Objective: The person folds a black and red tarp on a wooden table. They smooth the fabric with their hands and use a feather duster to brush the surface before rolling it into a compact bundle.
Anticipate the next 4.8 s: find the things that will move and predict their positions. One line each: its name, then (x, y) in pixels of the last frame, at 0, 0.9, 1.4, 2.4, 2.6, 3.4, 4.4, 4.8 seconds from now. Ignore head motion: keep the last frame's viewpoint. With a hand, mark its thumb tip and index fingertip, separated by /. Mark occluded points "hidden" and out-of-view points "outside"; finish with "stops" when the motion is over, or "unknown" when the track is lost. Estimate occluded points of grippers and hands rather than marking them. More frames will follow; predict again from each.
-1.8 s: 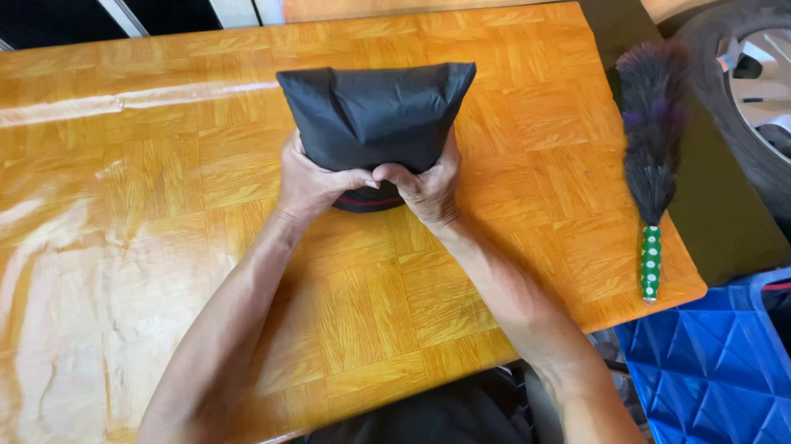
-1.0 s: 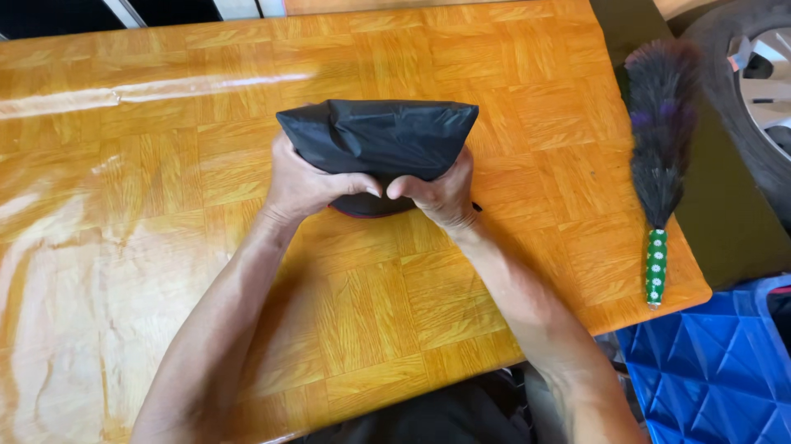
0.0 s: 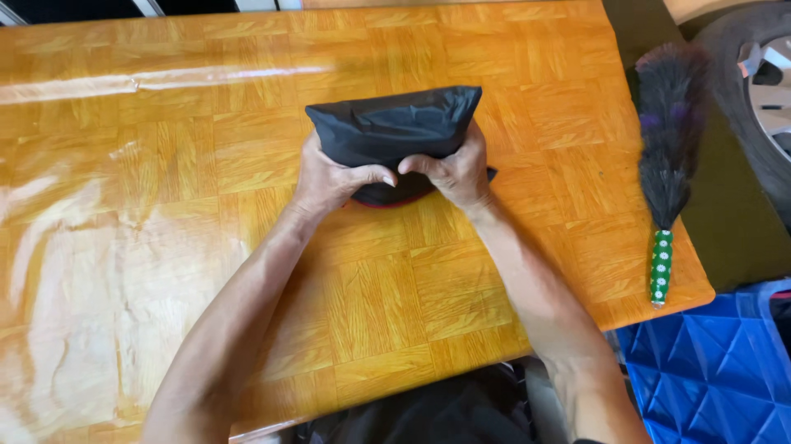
black pouch with red zipper: (393, 141) (401, 164) (394, 153) (391, 154) (389, 153) (377, 120) (372, 121) (382, 93)
left hand: (401, 175)/(370, 130) (406, 192)/(378, 112) (397, 156)/(366, 112) (386, 173)/(366, 135) (384, 167)/(364, 145) (354, 112)/(305, 86) (383, 143)/(323, 93) (394, 130)/(382, 80)
right hand: (398, 162)/(430, 114) (471, 170)/(431, 134) (401, 144)/(426, 131) (371, 170)/(421, 102) (348, 183)/(406, 103) (404, 128)/(420, 84) (388, 112)/(400, 76) (452, 54)/(362, 94)

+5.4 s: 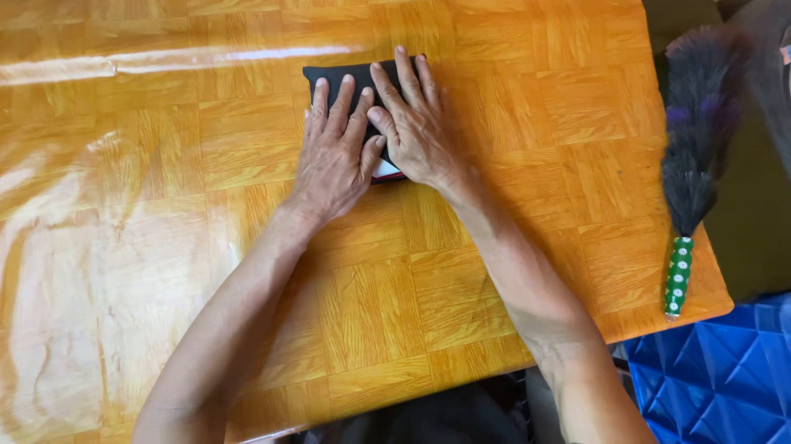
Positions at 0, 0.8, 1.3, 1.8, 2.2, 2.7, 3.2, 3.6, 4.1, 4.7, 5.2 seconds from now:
black pouch with red zipper: (368, 117) (379, 118) (372, 112) (373, 120) (402, 112) (414, 105) (411, 120) (405, 129) (396, 121) (375, 131) (368, 149)
left hand: (380, 138)/(366, 92) (417, 187)/(375, 95) (414, 169)/(365, 97) (405, 170)/(365, 96) (397, 164)/(373, 102) (359, 144)/(350, 142) (355, 180)/(356, 176) (405, 153)/(392, 88) (385, 114)/(355, 96) (358, 114)/(342, 88) (346, 96)/(317, 86)
right hand: (373, 111)/(372, 67) (462, 169)/(450, 157) (446, 165)/(444, 164) (445, 196)/(439, 197) (464, 125)/(465, 136) (396, 70)/(386, 53) (385, 81)/(386, 49) (375, 97)/(382, 49) (437, 54)/(465, 49) (420, 42)/(392, 74) (385, 61)/(420, 22)

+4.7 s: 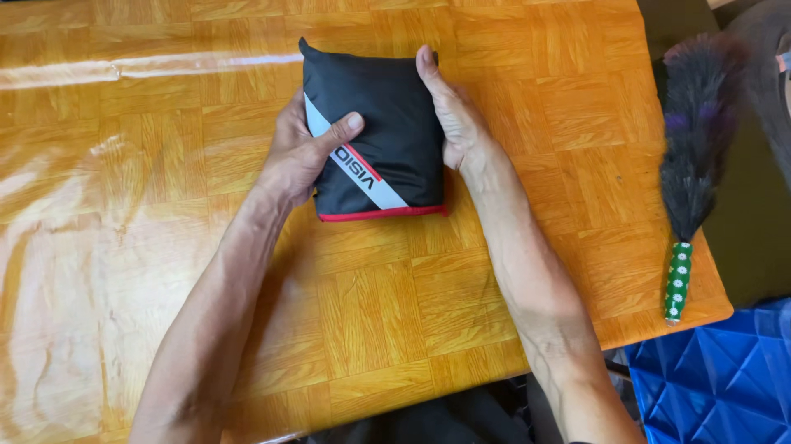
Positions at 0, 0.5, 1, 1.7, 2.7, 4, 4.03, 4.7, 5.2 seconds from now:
black pouch with red zipper: (376, 136) (369, 153) (374, 173) (366, 158) (323, 155) (376, 155) (371, 153) (327, 136) (396, 152)
left hand: (359, 119)/(343, 93) (348, 101)/(319, 91) (350, 115)/(350, 110) (368, 137)/(357, 93) (371, 147)/(353, 99) (359, 117)/(305, 89) (350, 112)/(300, 86) (311, 96)/(239, 68) (390, 243)/(388, 123)
right hand: (421, 49)/(392, 80) (386, 67)/(420, 29) (395, 65)/(400, 91) (341, 126)/(366, 80) (373, 110)/(385, 75) (392, 95)/(438, 55) (385, 100)/(428, 54) (324, 188)/(338, 198) (398, 108)/(385, 79)

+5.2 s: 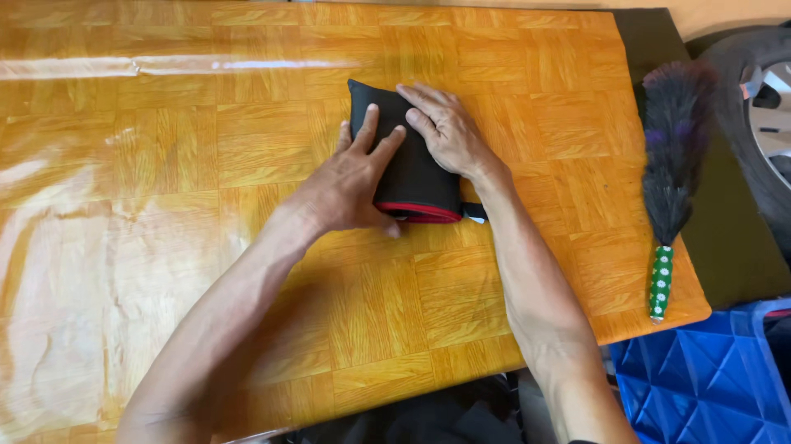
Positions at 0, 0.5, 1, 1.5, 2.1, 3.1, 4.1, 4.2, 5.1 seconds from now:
black pouch with red zipper: (405, 154) (421, 136) (421, 139) (415, 142) (401, 162) (392, 151) (417, 121) (457, 148) (395, 170)
left hand: (396, 240)/(398, 127) (359, 149)/(365, 152) (365, 173)/(364, 179) (370, 186)/(378, 193) (419, 205)/(387, 114) (384, 134)/(334, 89) (400, 128)/(397, 149) (451, 200)/(434, 227) (425, 190)/(403, 122)
right hand: (409, 114)/(397, 87) (391, 128)/(381, 93) (373, 106)/(394, 65) (363, 130)/(372, 81) (405, 111)/(411, 81) (437, 114)/(457, 85) (409, 126)/(415, 96) (422, 125)/(415, 124) (404, 131)/(415, 107)

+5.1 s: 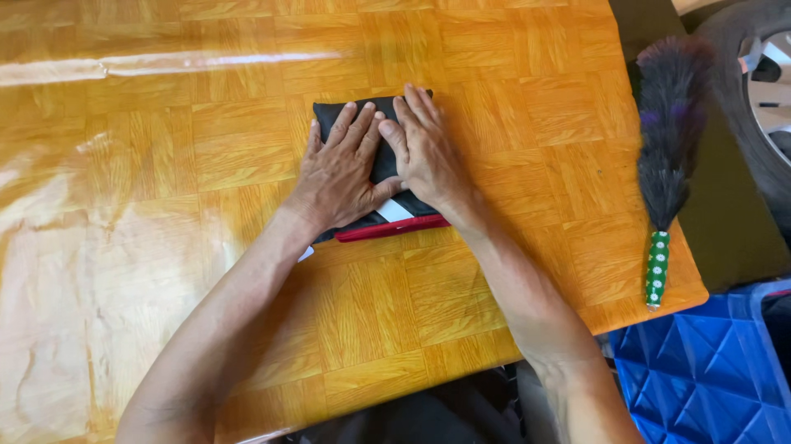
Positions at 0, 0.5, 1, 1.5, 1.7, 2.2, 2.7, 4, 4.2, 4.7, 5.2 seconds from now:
black pouch with red zipper: (377, 166) (378, 165) (384, 163) (342, 160) (305, 191) (283, 193) (264, 207) (281, 215) (276, 215) (291, 210) (338, 183)
left hand: (408, 186)/(382, 115) (400, 182)/(391, 117) (408, 176)/(384, 109) (409, 177)/(419, 130) (387, 184)/(382, 160) (368, 151)/(351, 170) (340, 163)/(344, 176) (331, 139)/(333, 140) (325, 139)/(330, 138) (335, 119)/(328, 127) (320, 75)/(317, 88)
right hand: (384, 125)/(395, 99) (380, 135)/(396, 100) (414, 105)/(423, 93) (428, 102)/(383, 106) (369, 131)/(360, 141) (379, 163)/(367, 148) (361, 154)/(358, 162) (357, 166)/(358, 171) (348, 173)/(352, 177) (364, 157)/(356, 163) (385, 150)/(378, 151)

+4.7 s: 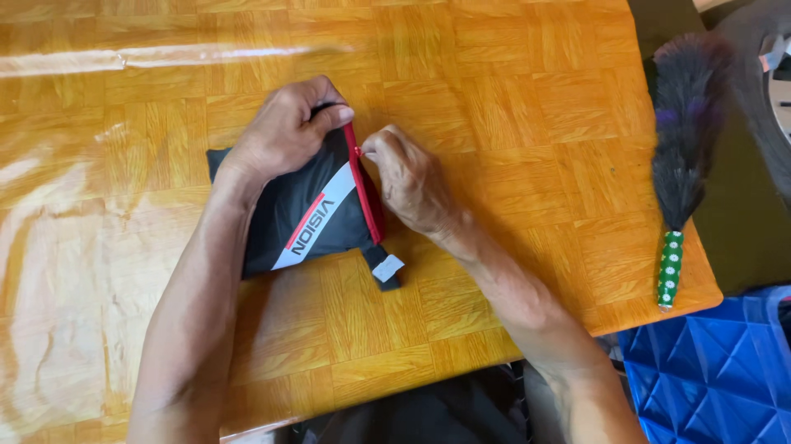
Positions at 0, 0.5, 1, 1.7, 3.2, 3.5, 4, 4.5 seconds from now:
black pouch with red zipper: (303, 200) (351, 172) (328, 146) (361, 163) (379, 136) (383, 132) (398, 131) (399, 146)
left hand: (349, 110)/(342, 119) (336, 64)/(333, 77) (273, 35)/(277, 49) (303, 71)/(298, 80) (360, 101)/(325, 80) (313, 87)/(388, 87) (383, 96)/(371, 107) (388, 122)/(322, 74)
right hand: (377, 148)/(369, 154) (399, 139)/(393, 140) (406, 143)/(391, 145) (382, 142)/(384, 101) (457, 86)/(407, 99) (395, 125)/(397, 96) (432, 88)/(433, 106) (424, 105)/(455, 59)

